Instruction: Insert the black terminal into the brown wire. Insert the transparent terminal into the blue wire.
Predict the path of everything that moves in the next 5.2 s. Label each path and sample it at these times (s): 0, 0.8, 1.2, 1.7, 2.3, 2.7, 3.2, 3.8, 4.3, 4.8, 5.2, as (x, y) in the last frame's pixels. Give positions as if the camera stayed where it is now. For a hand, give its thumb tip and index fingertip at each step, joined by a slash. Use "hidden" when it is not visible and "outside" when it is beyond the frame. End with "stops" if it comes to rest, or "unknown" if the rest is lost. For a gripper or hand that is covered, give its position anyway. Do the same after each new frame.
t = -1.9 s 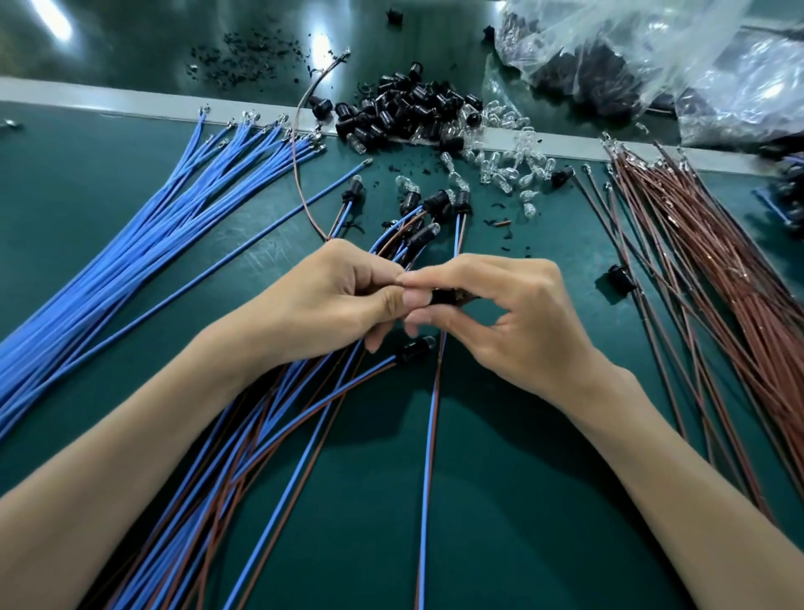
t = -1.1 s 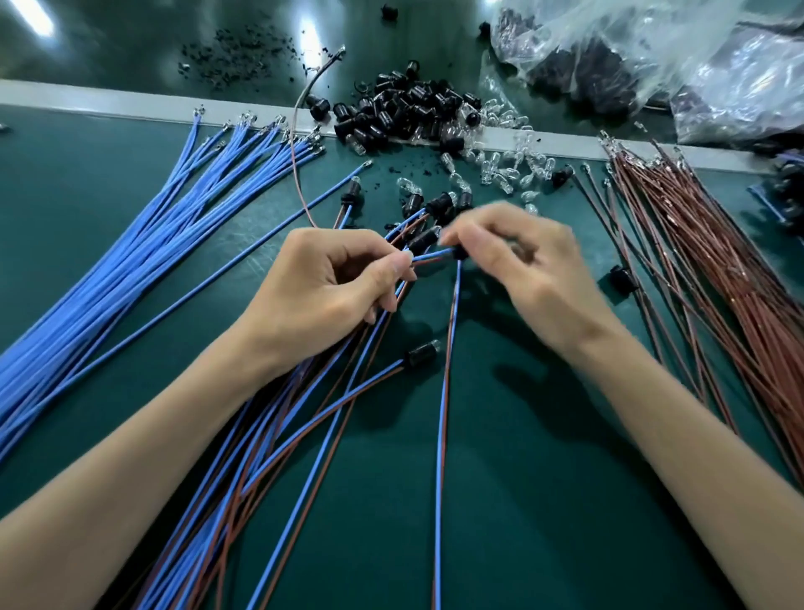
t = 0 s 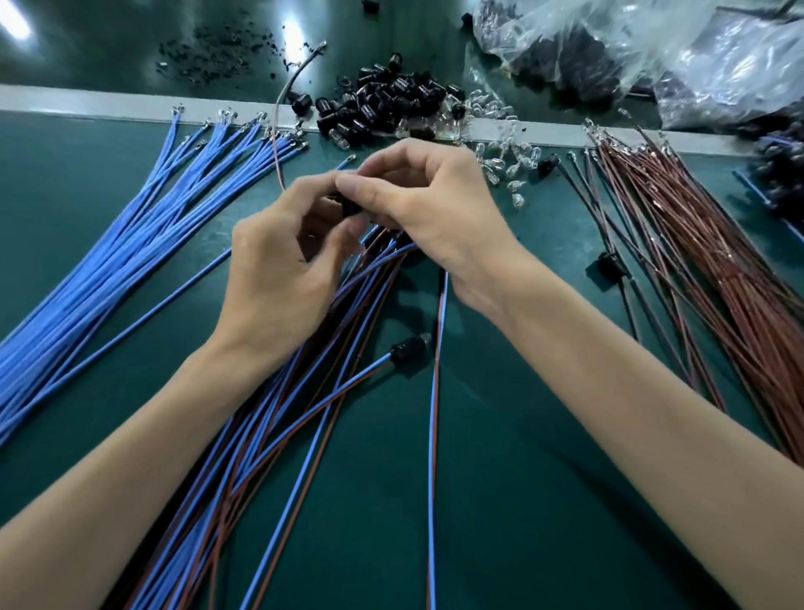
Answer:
black socket terminal: (348, 203) (342, 206) (352, 205) (431, 309) (392, 234) (381, 229) (393, 234) hidden hidden hidden hidden
brown wire with metal contact: hidden hidden (643, 256) (546, 154) (571, 168) (566, 178) (584, 181) (581, 180) (574, 186) (519, 183) (515, 166)
black socket terminal: (612, 265) (612, 265) (558, 271) (538, 278) stops
left hand: (365, 211)/(358, 169) (364, 215)/(353, 189) (374, 220)/(363, 192) (430, 353)/(463, 320) (422, 259)/(424, 236) (405, 239)/(396, 220) (409, 221)/(398, 224) (412, 242)/(401, 241) (410, 241)/(400, 245) (429, 254)/(415, 262) (439, 273)/(428, 287)
right hand: (336, 184)/(355, 182) (560, 213)/(603, 210) (606, 211)/(615, 233) (617, 105)/(602, 116) (494, 176)/(496, 193) (459, 199)/(483, 193) (483, 180)/(511, 180) (457, 196)/(488, 190) (432, 218)/(462, 214) (443, 204)/(448, 195) (473, 184)/(470, 198)

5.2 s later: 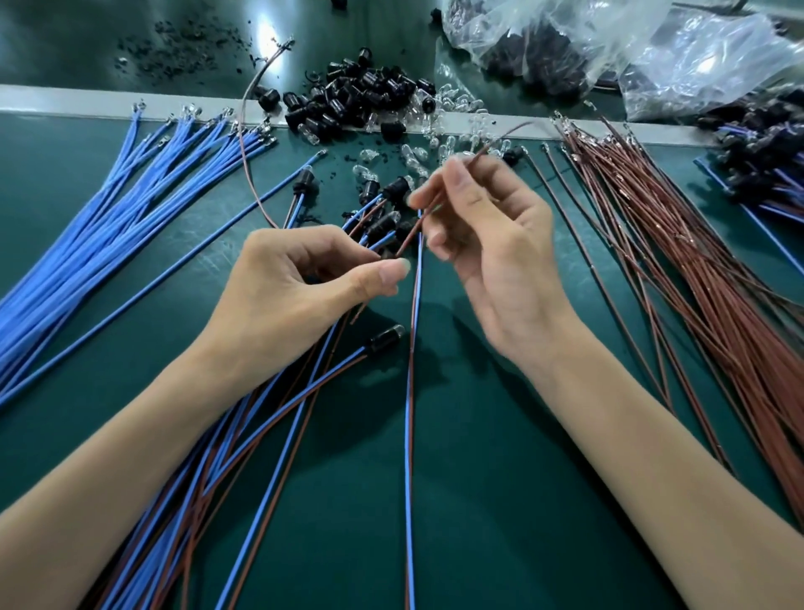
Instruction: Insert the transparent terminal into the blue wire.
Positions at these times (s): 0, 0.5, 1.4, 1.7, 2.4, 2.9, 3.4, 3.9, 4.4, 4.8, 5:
brown wire with metal contact: (477, 155) (502, 183) (447, 207) (397, 267) (351, 354) (273, 376) (258, 359) (317, 363) (339, 378) (322, 391) (321, 393)
blue wire with metal contact: (181, 263) (181, 263) (181, 263) (181, 263) (181, 263) (181, 263) (248, 146) (422, 177) (470, 156) (503, 139) (504, 141)
curved brown wire: (241, 133) (241, 133) (241, 133) (241, 133) (241, 133) (241, 133) (257, 59) (390, 103) stops
left hand: (407, 263)/(397, 278) (411, 271)/(399, 292) (415, 291)/(402, 312) (409, 278)/(412, 294) (405, 269)/(406, 283) (232, 162)/(253, 206) (280, 178)/(289, 215) (353, 223)/(357, 270) (392, 265)/(393, 290) (383, 262)/(389, 267) (385, 264)/(392, 266)
right hand: (438, 174)/(435, 188) (416, 198)/(411, 230) (438, 182)/(434, 208) (399, 221)/(399, 242) (437, 189)/(433, 202) (235, 214)/(218, 216) (307, 99)/(292, 92) (417, 156)/(410, 172) (373, 213)/(382, 206) (459, 159)/(463, 166) (463, 155)/(473, 157)

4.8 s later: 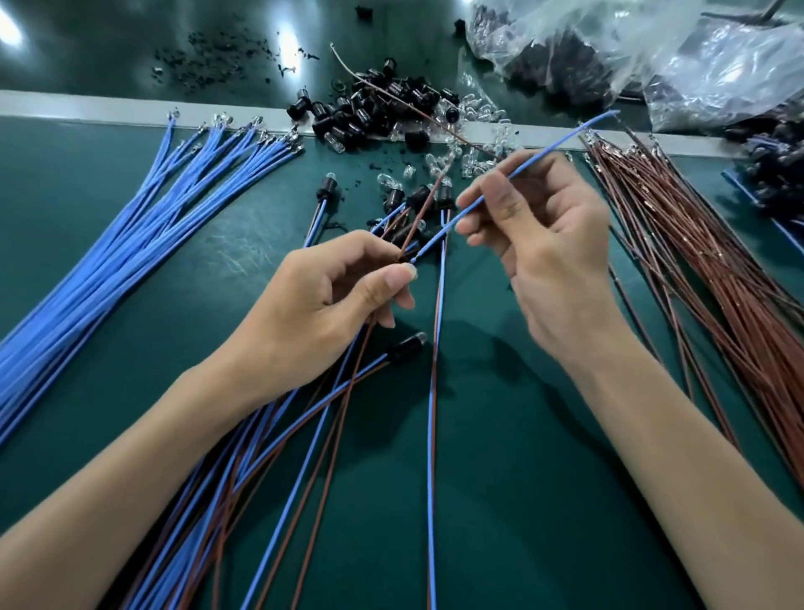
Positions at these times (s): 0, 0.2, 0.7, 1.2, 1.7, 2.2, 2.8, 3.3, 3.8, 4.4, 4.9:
brown wire with metal contact: (348, 396) (346, 399) (346, 407) (345, 410) (343, 411) (339, 405) (340, 402) (345, 394) (352, 412) (347, 414) (338, 424)
blue wire with metal contact: (540, 155) (542, 158) (527, 163) (530, 172) (519, 172) (523, 179) (507, 189) (502, 184) (433, 237) (373, 367) (340, 395)
left hand: (411, 271)/(416, 276) (412, 273)/(418, 275) (420, 285)/(423, 289) (420, 281)/(425, 291) (414, 278)/(424, 294) (407, 268)/(422, 285) (405, 264)/(421, 283) (409, 263)/(419, 282) (411, 266)/(421, 285) (421, 277)/(432, 288) (422, 275)/(425, 291)
right hand: (488, 170)/(492, 178) (493, 167)/(503, 170) (449, 195)/(461, 196) (449, 194)/(462, 204) (430, 213)/(448, 209) (436, 214)/(451, 215) (403, 240)/(415, 240) (467, 183)/(460, 224) (408, 224)/(410, 251) (419, 237)/(430, 260) (421, 218)/(419, 215)

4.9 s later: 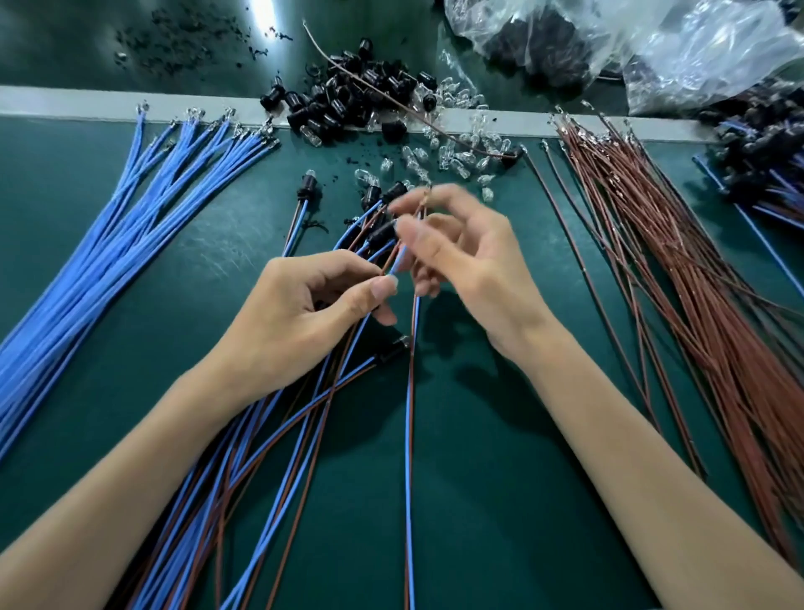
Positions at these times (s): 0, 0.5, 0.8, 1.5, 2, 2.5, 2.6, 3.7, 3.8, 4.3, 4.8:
brown wire with metal contact: (323, 421) (308, 429) (306, 417) (258, 430) (252, 438) stops
blue wire with metal contact: (319, 409) (305, 429) (310, 417) (265, 430) (262, 438) stops
left hand: (397, 281)/(401, 294) (389, 278)/(401, 278) (357, 240)/(376, 248) (358, 241)/(364, 259) (380, 254)/(375, 279) (379, 259)/(378, 280) (380, 261)/(381, 279) (379, 257)/(378, 282) (370, 256)/(378, 287) (370, 256)/(378, 284) (374, 262)/(381, 280)
right hand: (395, 226)/(394, 222) (381, 250)/(361, 246) (382, 173)/(381, 188) (439, 147)/(414, 149) (382, 249)/(366, 243) (383, 261)/(382, 253) (388, 254)/(389, 244) (387, 255)/(376, 241) (384, 255)/(375, 245) (380, 254)/(373, 235) (375, 262)/(368, 254)

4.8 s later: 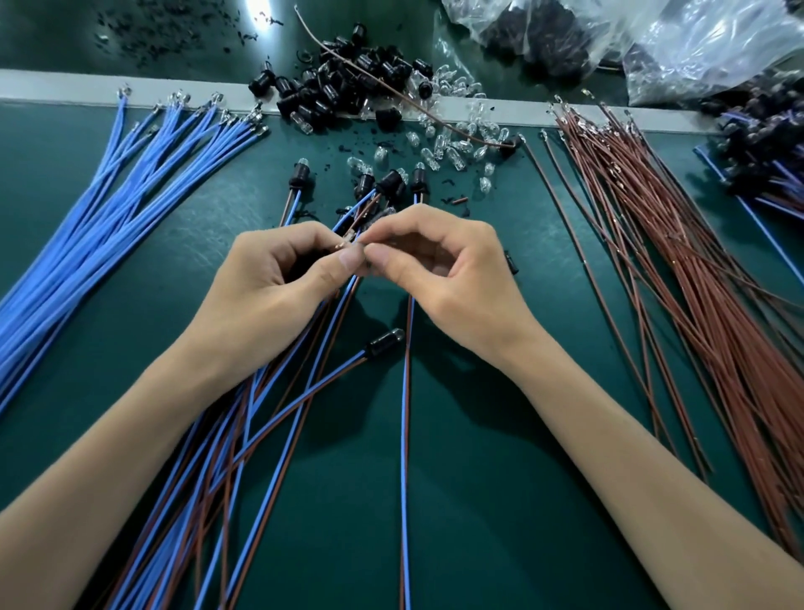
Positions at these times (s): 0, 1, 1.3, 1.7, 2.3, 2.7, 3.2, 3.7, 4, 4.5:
left hand: (368, 251)/(376, 271) (364, 251)/(363, 259) (364, 248)/(364, 262) (364, 249)/(368, 273) (373, 257)/(374, 272) (373, 259)/(376, 272) (373, 252)/(373, 273) (373, 270)/(370, 293) (367, 257)/(372, 279) (368, 257)/(377, 285)
right hand: (369, 252)/(361, 244) (377, 243)/(368, 242) (373, 250)/(362, 240) (373, 239)/(374, 217) (375, 246)/(369, 216) (371, 256)/(366, 231) (370, 245)/(365, 229) (370, 247)/(358, 245) (368, 245)/(361, 228) (376, 241)/(366, 232)

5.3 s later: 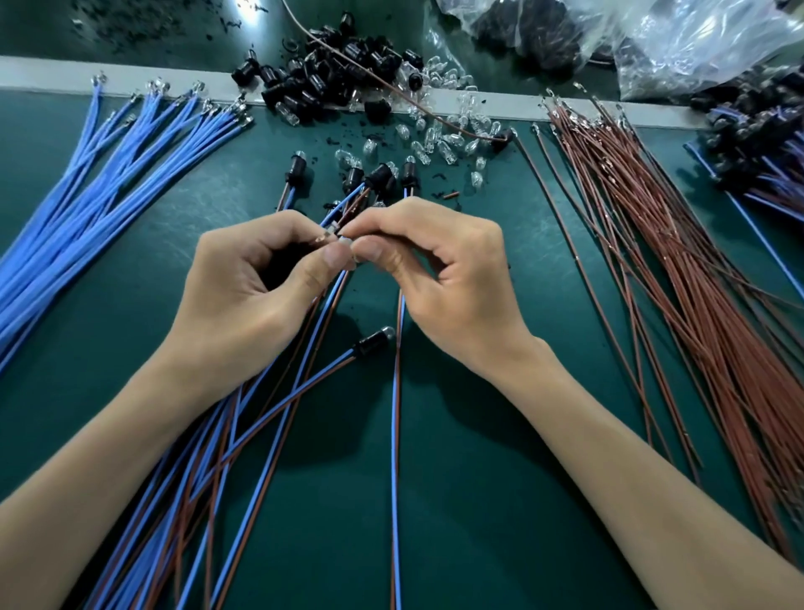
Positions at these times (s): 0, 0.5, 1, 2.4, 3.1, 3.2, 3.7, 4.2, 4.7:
black socket terminal: (284, 264) (286, 269) (281, 259) (301, 267) (297, 283) (292, 281) (289, 280) (287, 283) (289, 293)
left hand: (355, 243)/(352, 255) (359, 245)/(347, 262) (350, 242)/(345, 257) (332, 215)/(339, 211) (338, 225)/(350, 226) (337, 227)/(344, 220) (332, 246)/(337, 237) (323, 243)/(325, 234) (331, 251)/(318, 243)
right hand: (359, 237)/(351, 224) (358, 247)/(343, 232) (357, 244)/(353, 200) (363, 248)/(364, 225) (363, 242)/(367, 219) (364, 244)/(367, 223) (354, 249)/(358, 224) stops

